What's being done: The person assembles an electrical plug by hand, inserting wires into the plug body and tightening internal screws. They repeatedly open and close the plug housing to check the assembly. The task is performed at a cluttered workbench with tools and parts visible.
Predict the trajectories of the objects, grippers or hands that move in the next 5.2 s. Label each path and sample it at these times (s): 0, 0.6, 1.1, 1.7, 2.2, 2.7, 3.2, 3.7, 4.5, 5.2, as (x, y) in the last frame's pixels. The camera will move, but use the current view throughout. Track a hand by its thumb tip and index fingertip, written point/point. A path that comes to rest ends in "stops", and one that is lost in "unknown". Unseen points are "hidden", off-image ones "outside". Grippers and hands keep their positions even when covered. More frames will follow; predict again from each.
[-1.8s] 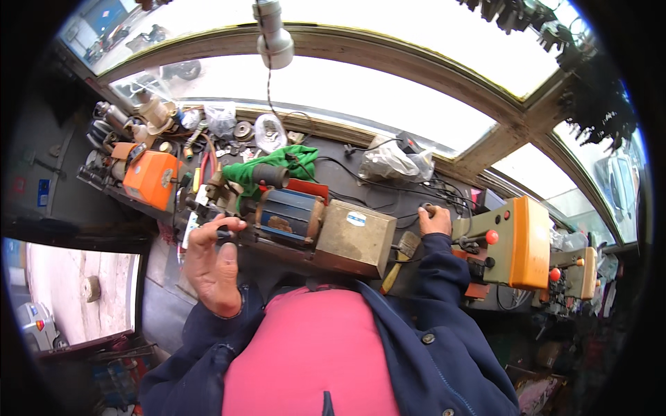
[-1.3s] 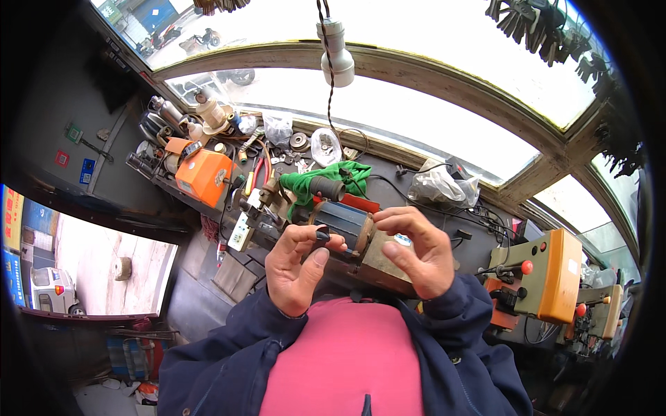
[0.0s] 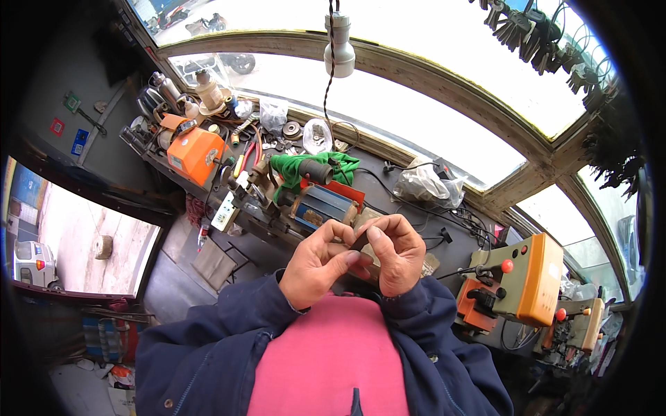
strip of black tape: (360, 241) (364, 231) (358, 229) (355, 215) (383, 176) (370, 169) (363, 172) (359, 172) (352, 175) (348, 174)
black two-pin plug with cord: (333, 163) (333, 163) (333, 163) (333, 163) (333, 163) (337, 169) (338, 172) stops
left hand: (353, 255)/(352, 241) (352, 237)/(351, 220) (352, 230)/(353, 224) (334, 211)/(339, 203) (310, 134)/(318, 134) (332, 173)/(344, 163) (333, 173)/(339, 169) (348, 160)/(351, 170) stops
right hand: (374, 231)/(373, 232) (368, 233)/(375, 220) (360, 236)/(366, 224) (363, 221)/(363, 221) (389, 179)/(392, 183) (373, 171)/(379, 175) (366, 172)/(371, 176) (363, 172)/(368, 175) (355, 175)/(362, 177) (350, 176)/(357, 177)

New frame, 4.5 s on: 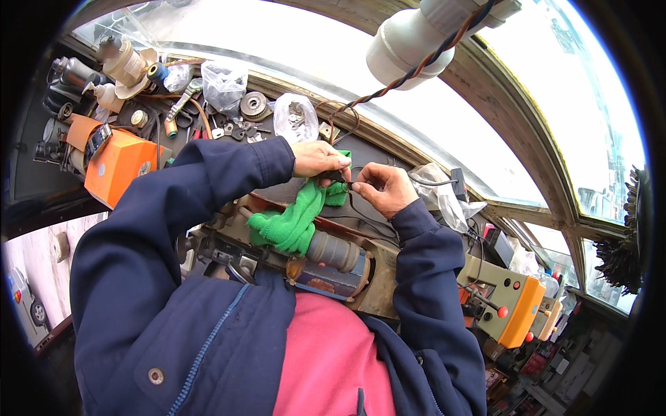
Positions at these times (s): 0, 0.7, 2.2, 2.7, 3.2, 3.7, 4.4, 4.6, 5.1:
black two-pin plug with cord: (333, 175) (335, 177) (336, 173) (337, 174) (345, 168) stops
left hand: (350, 163)/(345, 181) (353, 162)/(344, 179) (353, 156)/(343, 175) (354, 158)/(344, 175) (354, 177)/(348, 177) (350, 181)/(340, 179) (346, 179)/(344, 173) (346, 179)/(344, 174) (344, 174)/(344, 170)
right hand: (356, 187)/(364, 188) (350, 189)/(357, 188) (354, 183)/(365, 171) (349, 187)/(356, 186) (357, 186)/(361, 184) (357, 181)/(363, 183) (356, 180)/(360, 182) stops

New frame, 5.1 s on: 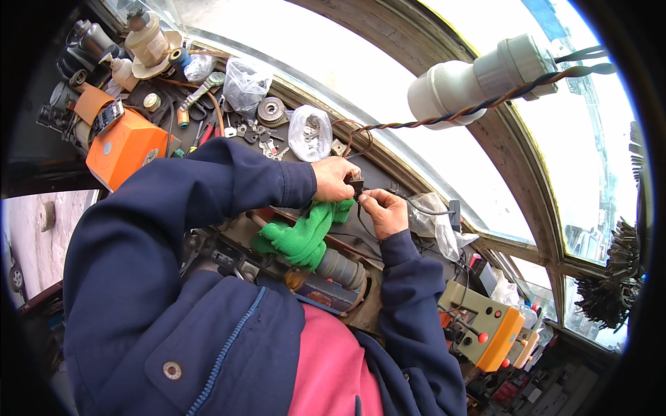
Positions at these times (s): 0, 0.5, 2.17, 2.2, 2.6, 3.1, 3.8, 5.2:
strip of black tape: (358, 197) (356, 194) (356, 195) (356, 195) (348, 197) (356, 191) (351, 188) (349, 186)
black two-pin plug with cord: (355, 185) (353, 184) (360, 182) (360, 182) (347, 185) (357, 178) (354, 174) (352, 169)
left hand: (350, 192)/(350, 188) (347, 190)/(350, 191) (351, 195)/(350, 192) (350, 196)/(349, 192) (346, 199)/(339, 199) (349, 192)/(350, 186) (344, 199)/(349, 188) (343, 183)/(337, 182)
right hand: (361, 197)/(360, 198) (363, 198)/(359, 196) (354, 201)/(356, 201) (353, 201)/(354, 200) (346, 205)/(344, 202) (356, 197)/(352, 193) (355, 194)/(351, 189) (355, 191)/(353, 185)

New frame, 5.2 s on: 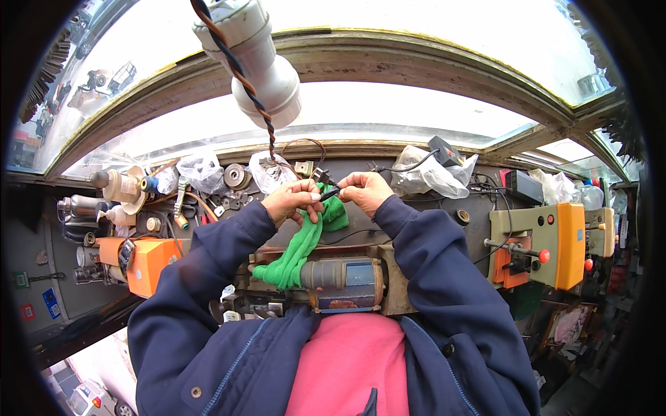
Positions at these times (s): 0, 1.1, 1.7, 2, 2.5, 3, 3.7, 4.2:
strip of black tape: (330, 193) (329, 192) (335, 181) (343, 167) (342, 183) (343, 184) (341, 189) (334, 190)
left hand: (318, 196)/(315, 198) (316, 197)/(317, 203) (320, 175)/(327, 180) (322, 192)/(326, 169) (335, 194)/(334, 189) (337, 194)/(337, 189) (334, 196)/(331, 187) (331, 193)/(330, 184)
right hand: (340, 193)/(337, 189) (338, 196)/(336, 186) (336, 186)/(344, 186) (340, 185)/(345, 188) (344, 182)/(344, 185) (344, 181)/(346, 186) (346, 182)/(349, 179) (341, 191)/(341, 187)

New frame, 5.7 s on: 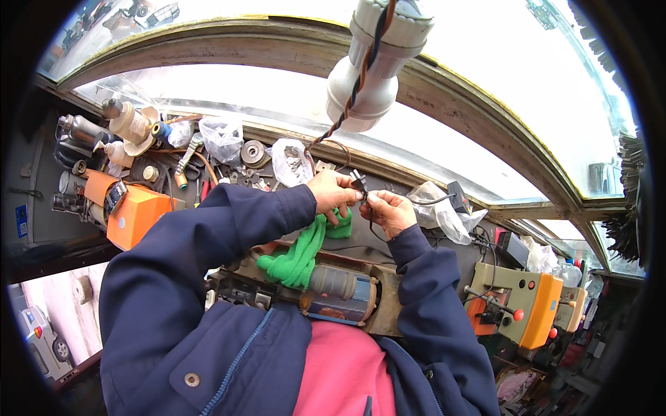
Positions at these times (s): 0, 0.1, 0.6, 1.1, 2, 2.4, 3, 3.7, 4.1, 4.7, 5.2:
strip of black tape: (364, 197) (363, 197) (364, 200) (360, 201) (362, 201) (364, 201) (362, 201) (364, 201) (363, 198) (351, 203) (354, 200)
left hand: (360, 197)/(358, 199) (359, 198)/(359, 199) (361, 201)/(362, 202) (358, 201)/(357, 201) (359, 205)/(358, 204) (360, 206)/(360, 204) (359, 205)/(358, 203) (359, 202)/(360, 196) (356, 200)/(355, 195) (345, 202)/(346, 205) (351, 201)/(349, 191)
right hand: (372, 195)/(367, 197) (370, 196)/(366, 198) (370, 199)/(366, 203) (367, 203)/(364, 202) (360, 206)/(362, 205) (367, 203)/(365, 205) (364, 204)/(364, 206) (372, 200)/(367, 197) (370, 203)/(363, 192) (357, 206)/(352, 199) (356, 203)/(354, 196)

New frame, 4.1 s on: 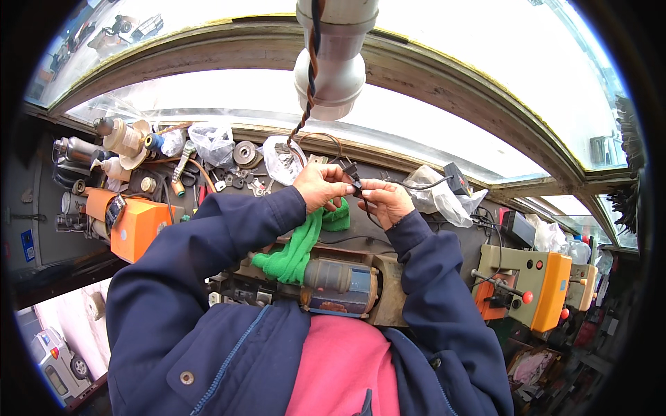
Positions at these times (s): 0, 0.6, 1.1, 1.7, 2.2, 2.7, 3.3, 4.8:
strip of black tape: (358, 188) (346, 194) (350, 191) (340, 198) (347, 195) stops
black two-pin plug with cord: (350, 168) (341, 181) (344, 180) (337, 188) (344, 186) (350, 176) (358, 177) (354, 182)
left hand: (351, 191)/(349, 185) (339, 194)/(341, 197) (345, 192)/(342, 182) (336, 199)/(335, 195) (340, 194)/(337, 190) (345, 198)/(342, 189) (349, 198)/(343, 198) (348, 193)/(344, 191)
right hand: (365, 193)/(358, 182) (353, 197)/(347, 190) (352, 194)/(349, 187) (346, 201)/(344, 195) (350, 199)/(351, 188) (351, 197)/(355, 186) (359, 181)/(355, 183) (355, 183)/(353, 185)

